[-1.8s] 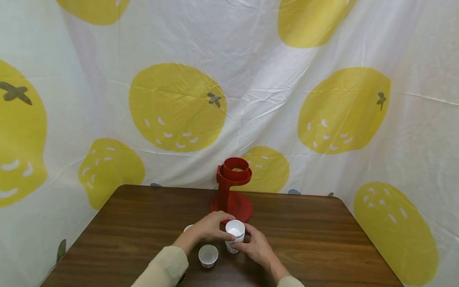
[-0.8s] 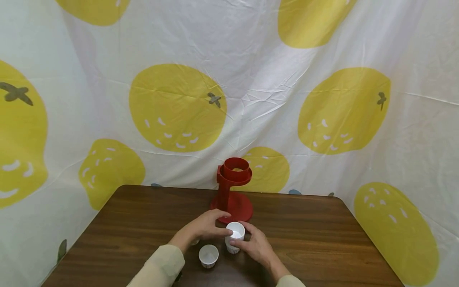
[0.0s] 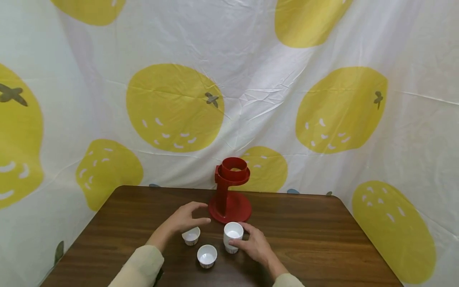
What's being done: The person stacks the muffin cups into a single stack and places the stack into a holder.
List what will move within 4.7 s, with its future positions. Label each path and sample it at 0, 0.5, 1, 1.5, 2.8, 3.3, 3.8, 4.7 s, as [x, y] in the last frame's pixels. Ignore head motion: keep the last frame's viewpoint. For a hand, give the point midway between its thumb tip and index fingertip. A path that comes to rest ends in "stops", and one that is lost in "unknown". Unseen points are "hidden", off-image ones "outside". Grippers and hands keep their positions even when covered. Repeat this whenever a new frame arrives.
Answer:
white muffin cup: [191, 236] [191, 236] [191, 236] [191, 236] [191, 234] [190, 231] [190, 229] [193, 224]
left hand: [212, 209] [201, 211] [194, 218] unknown

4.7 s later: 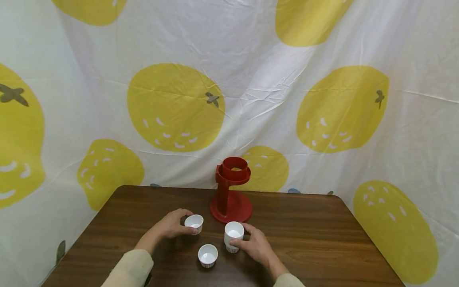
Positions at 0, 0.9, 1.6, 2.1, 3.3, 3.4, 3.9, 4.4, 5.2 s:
white muffin cup: [194, 224] [207, 217] [220, 214] [228, 217] [234, 227] [234, 228] [233, 229] hidden hidden
left hand: [200, 218] [212, 213] [225, 210] [232, 213] [237, 223] [237, 224] [235, 223] [226, 224] [211, 231]

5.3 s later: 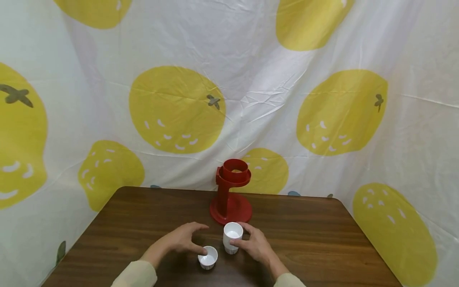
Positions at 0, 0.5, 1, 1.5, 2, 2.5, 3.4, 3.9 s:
white muffin cup: [208, 257] [208, 257] [208, 257] [208, 256] [207, 252] [206, 246] [208, 237] [210, 232]
left hand: [212, 233] [210, 243] [210, 247] [210, 248] [210, 245] [209, 240] [211, 231] [212, 226]

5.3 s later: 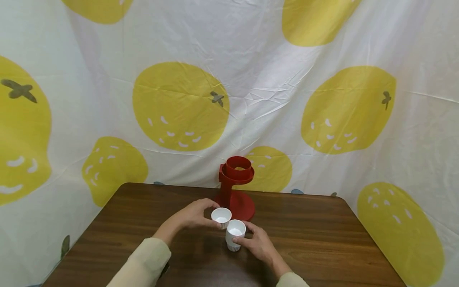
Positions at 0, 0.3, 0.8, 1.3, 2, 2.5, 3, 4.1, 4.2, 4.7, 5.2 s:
white muffin cup: [221, 218] [224, 215] [231, 215] [235, 218] [236, 222] [236, 225] [236, 227] [236, 228] hidden hidden hidden
left hand: [224, 214] [227, 212] [233, 212] [236, 215] [238, 218] [237, 221] [237, 223] [237, 225] [237, 226] stops

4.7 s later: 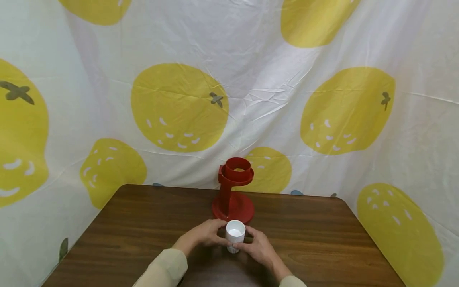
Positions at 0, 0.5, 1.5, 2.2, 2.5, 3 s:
stack of white muffin cups: [235, 236] [235, 235] [236, 215] [237, 186] [240, 171] [241, 155]
left hand: [233, 229] [234, 230] [234, 210] [235, 185] [237, 172] [240, 154]
right hand: [238, 230] [239, 229] [240, 210] [241, 184] [242, 171] [243, 155]

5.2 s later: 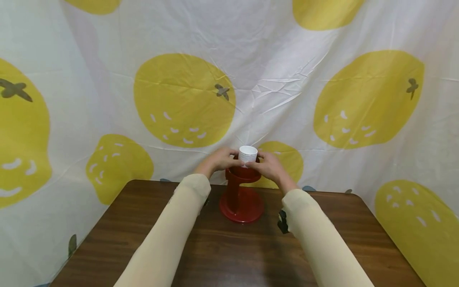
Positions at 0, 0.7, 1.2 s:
left hand: [245, 161] [244, 159] [234, 158]
right hand: [249, 159] [249, 159] [259, 159]

